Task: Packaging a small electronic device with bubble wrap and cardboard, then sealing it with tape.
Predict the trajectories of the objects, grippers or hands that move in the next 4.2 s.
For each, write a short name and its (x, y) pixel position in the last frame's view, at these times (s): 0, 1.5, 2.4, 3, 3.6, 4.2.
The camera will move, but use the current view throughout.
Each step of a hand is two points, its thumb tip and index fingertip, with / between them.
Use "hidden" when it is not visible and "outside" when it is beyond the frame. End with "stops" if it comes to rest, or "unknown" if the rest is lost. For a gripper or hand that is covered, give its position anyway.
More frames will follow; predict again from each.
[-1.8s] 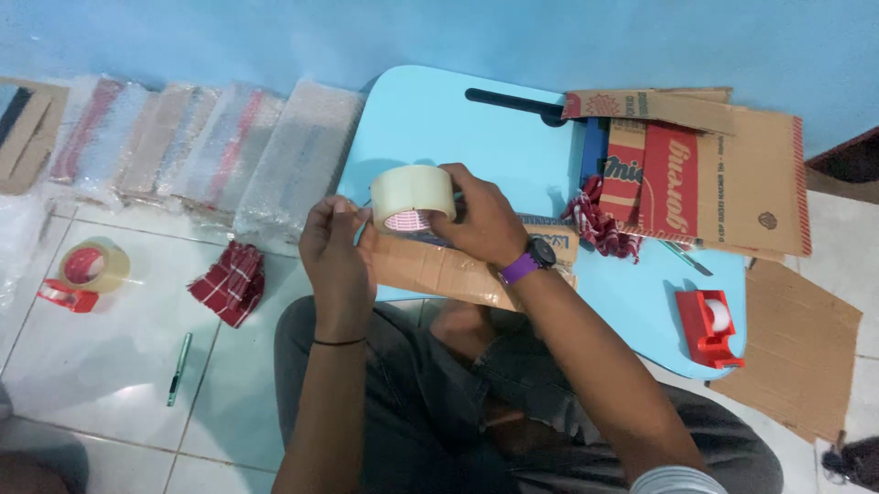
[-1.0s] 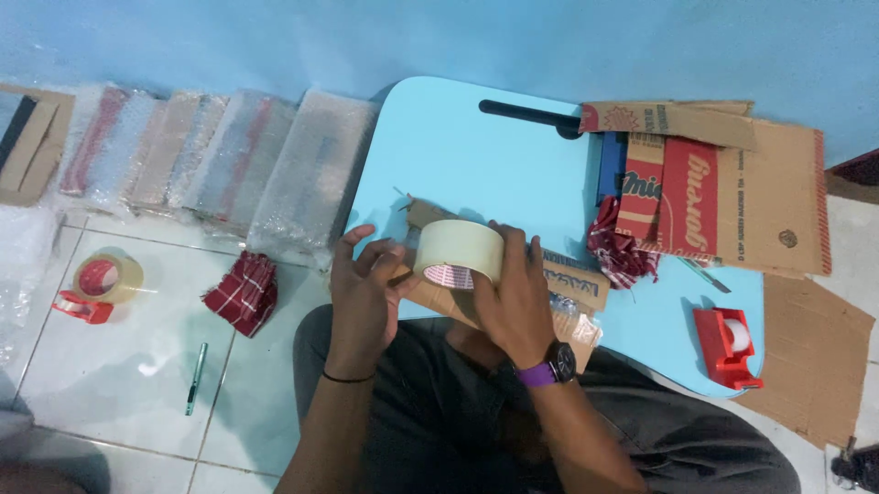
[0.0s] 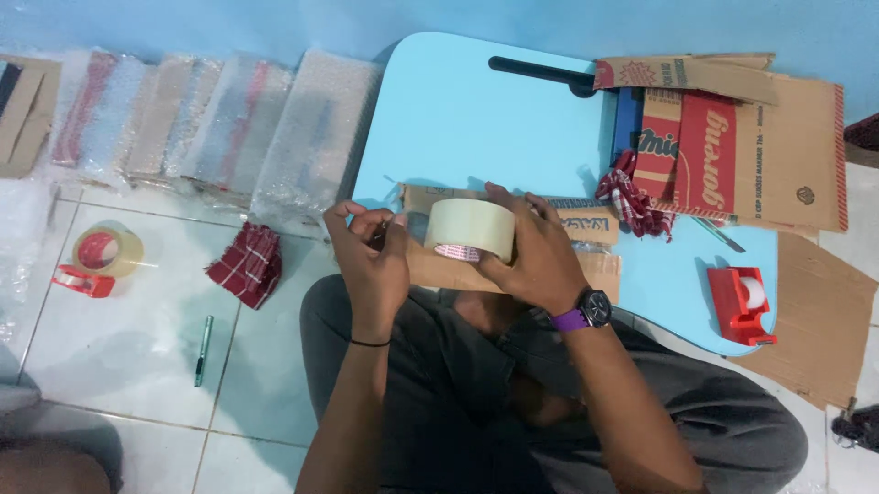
roll of clear packing tape: (470, 231) (482, 233) (530, 235) (525, 236) (525, 237) (515, 227)
left hand: (392, 218)/(362, 204) (407, 223)/(408, 215) (409, 225)/(414, 218) (399, 229)/(405, 228) (399, 234)/(382, 199) (499, 285)/(472, 205)
right hand: (482, 254)/(491, 192) (498, 259)/(510, 211) (539, 241)/(562, 212) (524, 249)/(548, 208) (529, 241)/(551, 214) (525, 249)/(541, 204)

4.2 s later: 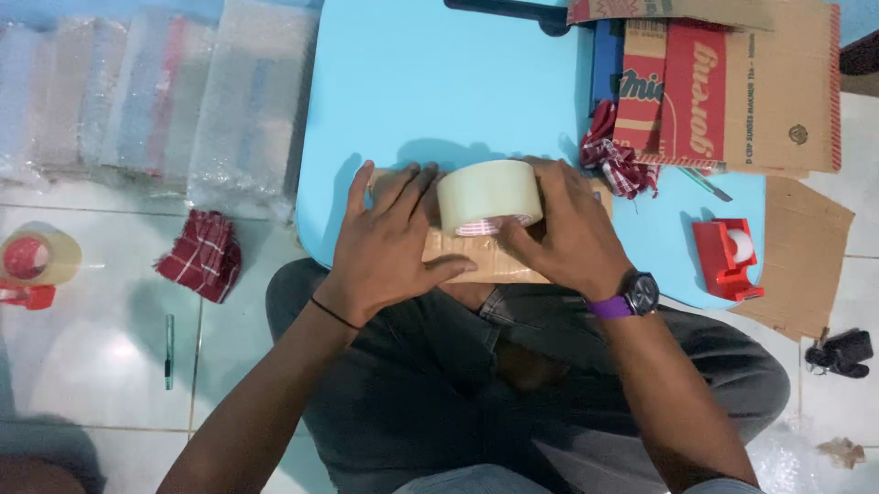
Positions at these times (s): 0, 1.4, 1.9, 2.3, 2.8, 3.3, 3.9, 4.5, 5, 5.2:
roll of clear packing tape: (489, 198) (552, 201) (563, 216) (559, 219) (558, 218) (601, 217) (641, 227) (615, 252) (612, 280) (612, 285)
cardboard-wrapped package: (488, 228) (489, 230) (486, 231) (485, 229) (484, 227) (492, 224) (485, 225) (437, 220) stops
left hand: (476, 265)/(439, 176) (472, 251)/(453, 185) (469, 246)/(456, 186) (511, 282)/(452, 184) (502, 275)/(474, 185) (530, 278)/(479, 181) (524, 266)/(496, 184) (493, 272)/(477, 189) (483, 278)/(468, 194) (486, 294)/(466, 195)
right hand: (502, 222)/(517, 169) (579, 226)/(588, 172) (578, 238)/(594, 177) (574, 225)/(583, 184) (565, 221)/(581, 181) (637, 236)/(630, 179) (666, 237)/(675, 208) (614, 273)/(609, 211) (620, 297)/(588, 243) (633, 295)/(588, 244)

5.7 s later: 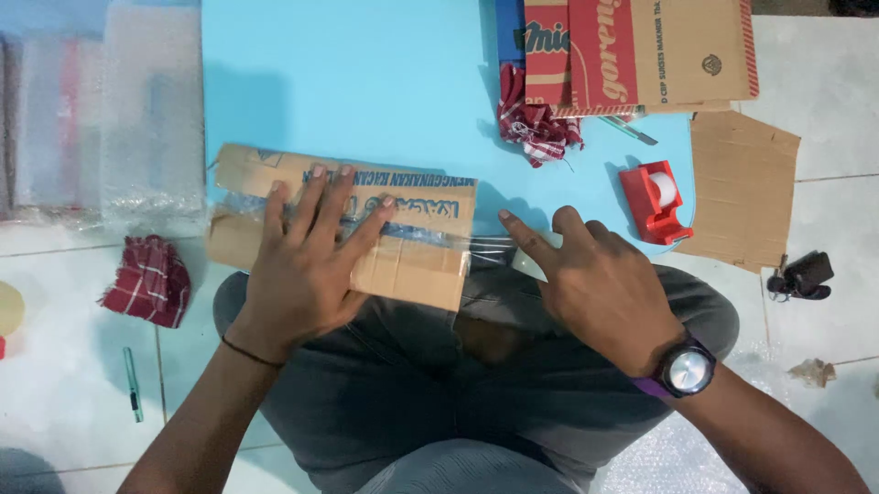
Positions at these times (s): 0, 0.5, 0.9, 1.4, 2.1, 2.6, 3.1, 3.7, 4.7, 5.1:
roll of clear packing tape: (536, 254) (512, 301) (506, 337) (437, 345) (525, 351) (544, 330) (498, 324) (531, 344) (424, 339) (419, 339)
cardboard-wrapped package: (343, 225) (389, 267) (422, 306) (324, 221) (242, 227) (259, 238) (276, 237) (409, 271) (329, 251) (293, 213)
left hand: (388, 279)/(390, 204) (385, 349)/(392, 223) (439, 417)/(434, 239) (290, 303)/(318, 279) outside/(47, 139) outside/(41, 133) (32, 263)/(117, 166) (282, 223)/(261, 164) (315, 287)/(287, 215) (270, 266)/(229, 223)
right hand: (561, 267)/(507, 212) (516, 329)/(516, 240) (482, 374)/(515, 235) (483, 373)/(486, 369) (515, 375)/(548, 355) (532, 352)/(557, 338) (490, 340)/(498, 295) (501, 357)/(501, 295) (416, 361)/(415, 242) (431, 369)/(422, 307)

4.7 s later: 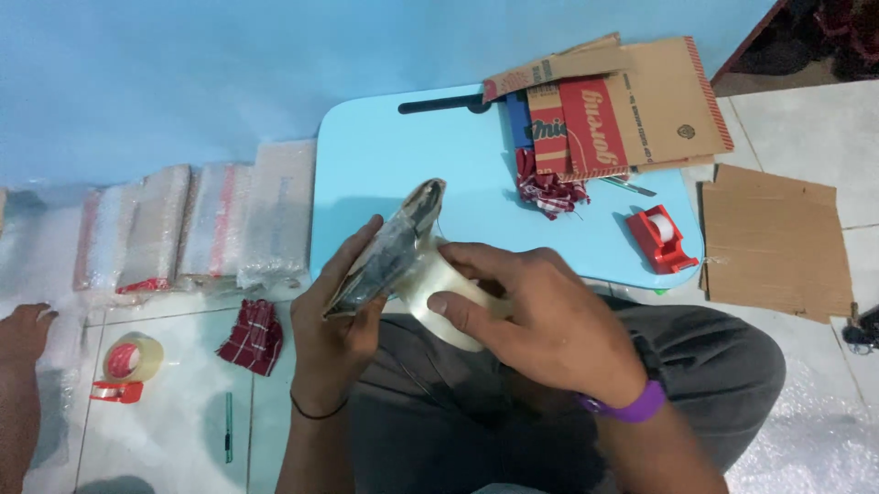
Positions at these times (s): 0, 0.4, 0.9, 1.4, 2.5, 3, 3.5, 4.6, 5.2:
roll of clear packing tape: (448, 302) (442, 291) (422, 274) (400, 280) (496, 257) (494, 244) (508, 230) (438, 185) (440, 181)
cardboard-wrapped package: (390, 254) (372, 232) (376, 234) (384, 226) (419, 266) (425, 267) (427, 260) (450, 294) (453, 289)
left hand: (381, 283)/(368, 227) (355, 267)/(336, 237) (371, 256)/(356, 227) (351, 234)/(364, 244) (346, 275)/(291, 249) (403, 291)/(367, 237) (423, 296)/(364, 235) (457, 302)/(441, 239) (445, 197)/(450, 194)
right hand: (440, 306)/(443, 245) (447, 304)/(445, 277) (406, 271)/(411, 247) (386, 309)/(415, 274) (483, 252)/(494, 245) (482, 238)/(492, 231) (522, 231)/(516, 197) (450, 160)/(432, 148) (504, 159)/(501, 131)

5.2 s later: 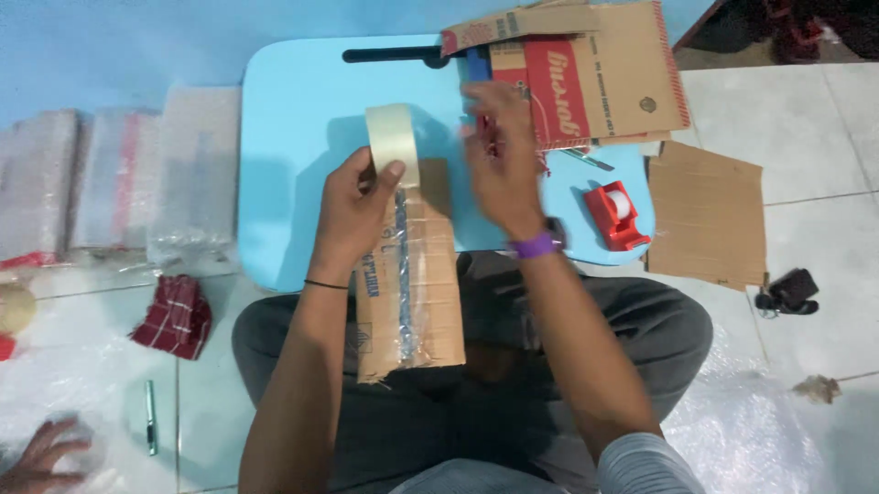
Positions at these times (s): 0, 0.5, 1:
left hand: (399, 164)/(404, 161) (394, 163)/(397, 155) (395, 157)/(402, 140)
right hand: (467, 124)/(464, 91) (586, 153)/(589, 159) (584, 164)/(588, 159)

